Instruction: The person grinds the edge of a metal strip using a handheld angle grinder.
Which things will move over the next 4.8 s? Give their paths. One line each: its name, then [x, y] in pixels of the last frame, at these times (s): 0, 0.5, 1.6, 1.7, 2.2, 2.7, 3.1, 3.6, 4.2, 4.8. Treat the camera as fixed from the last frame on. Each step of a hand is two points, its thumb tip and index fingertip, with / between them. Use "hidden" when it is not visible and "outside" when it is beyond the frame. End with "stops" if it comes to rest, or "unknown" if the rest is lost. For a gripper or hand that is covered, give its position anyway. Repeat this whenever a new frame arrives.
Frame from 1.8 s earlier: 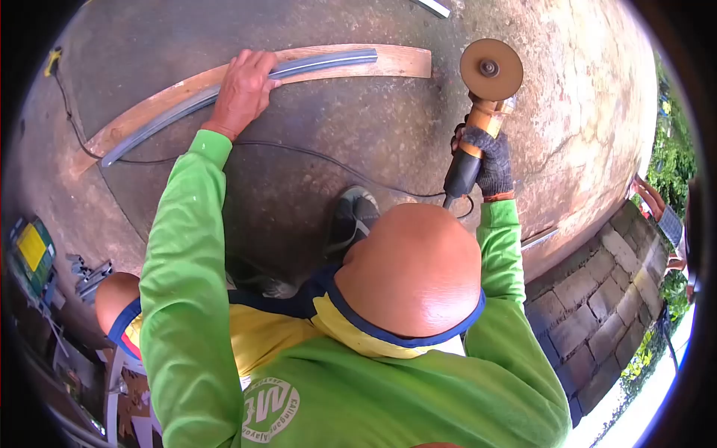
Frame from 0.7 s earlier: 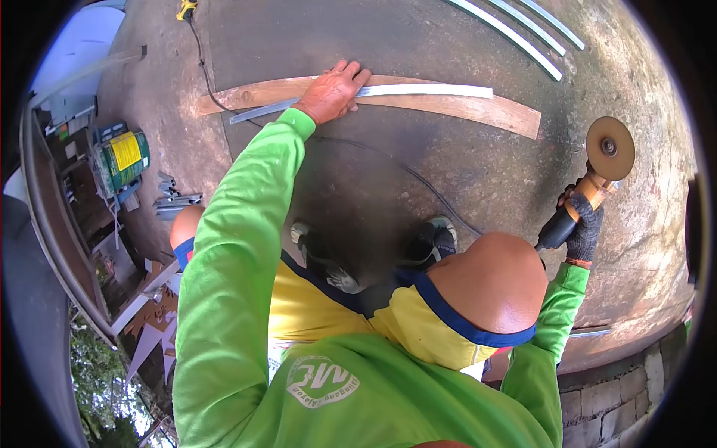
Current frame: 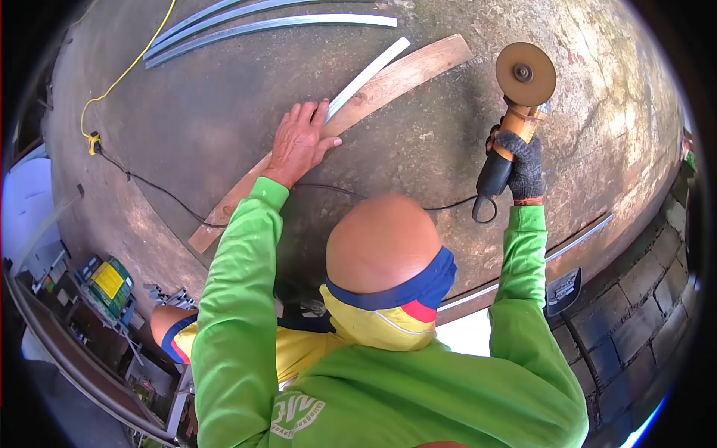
orange angle grinder: [519, 123] [523, 146] [448, 235] [439, 216] [421, 162] [434, 189] [459, 291] [409, 241] [412, 164] [412, 157]
silver metal strip: [315, 129] [313, 140] [283, 187] [287, 182] [288, 182] [289, 177] [290, 174] [282, 183] [286, 180] [286, 179]
left hand: [334, 139]/[325, 102] [335, 129]/[339, 103] [316, 169]/[315, 147] [318, 166]/[317, 143] [320, 162]/[317, 138] [319, 159]/[317, 133] [318, 165]/[316, 140] stops
right hand: [501, 135]/[501, 127] [504, 155]/[503, 147] [418, 240]/[425, 229] [412, 223]/[418, 214] [393, 172]/[407, 167] [407, 193]/[414, 189] [419, 290]/[438, 280] [378, 242]/[394, 237] [382, 174]/[402, 168] [383, 169]/[402, 161]

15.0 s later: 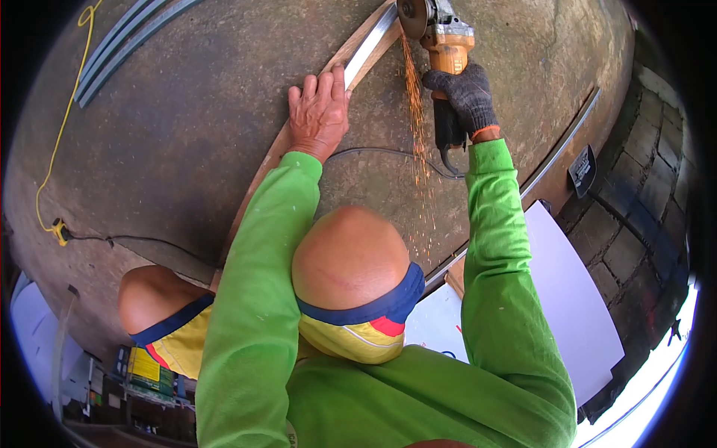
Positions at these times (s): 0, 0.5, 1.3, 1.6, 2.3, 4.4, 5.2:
orange angle grinder: [448, 59] [448, 51] [449, 55] [449, 56] [446, 43] [447, 53] [454, 62]
right hand: [423, 76]/[436, 71] [422, 68]/[438, 62] [424, 75]/[438, 68] [423, 74]/[436, 69] [421, 60]/[434, 57] [423, 69]/[436, 67] [428, 81]/[439, 75]

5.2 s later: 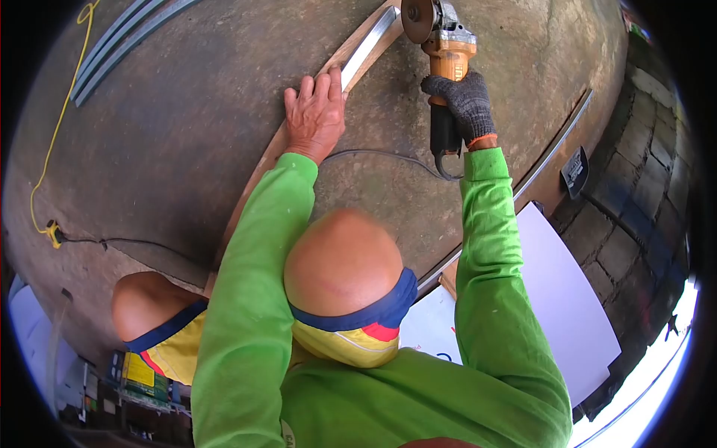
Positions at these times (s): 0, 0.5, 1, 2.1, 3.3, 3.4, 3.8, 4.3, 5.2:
orange angle grinder: [449, 65] [545, 175] [568, 191] [479, 57] [458, 46] stops
silver metal strip: [316, 121] [316, 122] [320, 120] [298, 142] [306, 128] stops
left hand: [343, 96]/[336, 67] [345, 97]/[339, 63] [342, 91]/[339, 67] [328, 115]/[322, 93] [335, 101]/[327, 85] stops
right hand: [424, 83]/[435, 78] [521, 185]/[525, 180] [548, 201]/[549, 191] [469, 80]/[470, 66] [451, 70]/[454, 55] stops

